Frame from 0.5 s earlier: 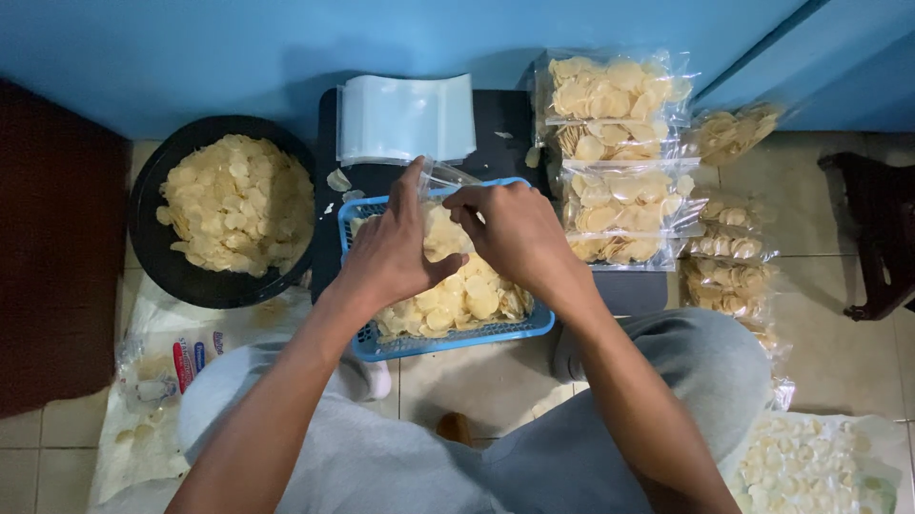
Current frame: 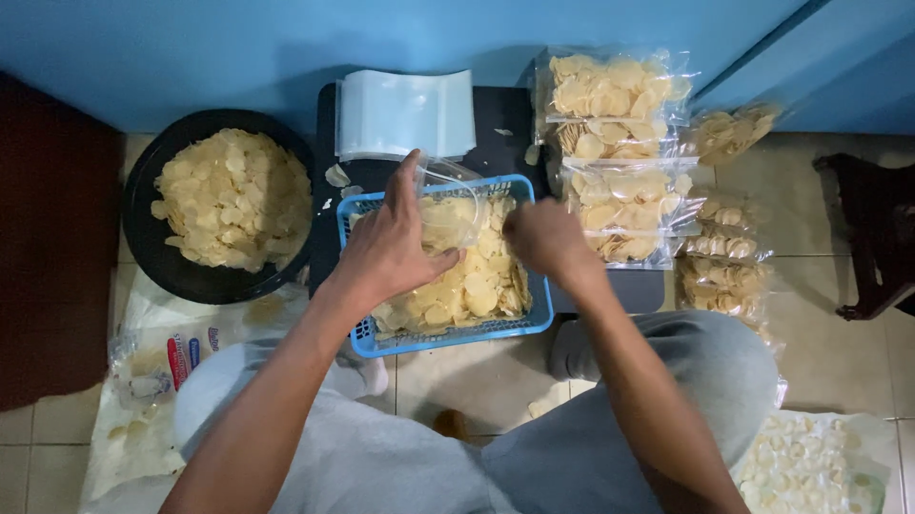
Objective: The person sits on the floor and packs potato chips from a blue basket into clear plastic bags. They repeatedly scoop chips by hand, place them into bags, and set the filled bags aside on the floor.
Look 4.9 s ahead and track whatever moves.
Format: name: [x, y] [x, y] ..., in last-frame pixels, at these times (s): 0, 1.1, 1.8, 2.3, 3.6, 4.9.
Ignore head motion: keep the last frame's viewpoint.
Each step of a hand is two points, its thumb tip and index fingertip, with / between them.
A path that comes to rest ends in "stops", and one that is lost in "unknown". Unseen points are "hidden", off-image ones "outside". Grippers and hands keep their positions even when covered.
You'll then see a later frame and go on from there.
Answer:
small stack of potato chips: hidden [517, 202] [471, 188] [459, 185] hidden hidden
left hand: [458, 254]/[423, 148] [451, 256]/[418, 153] [464, 257]/[431, 151] [464, 257]/[429, 150] [465, 257]/[429, 149] [449, 261]/[408, 161]
right hand: [512, 230]/[526, 234] [525, 213]/[514, 200] [474, 204]/[476, 185] [468, 198]/[470, 189] [460, 203]/[446, 195] [503, 272]/[507, 273]

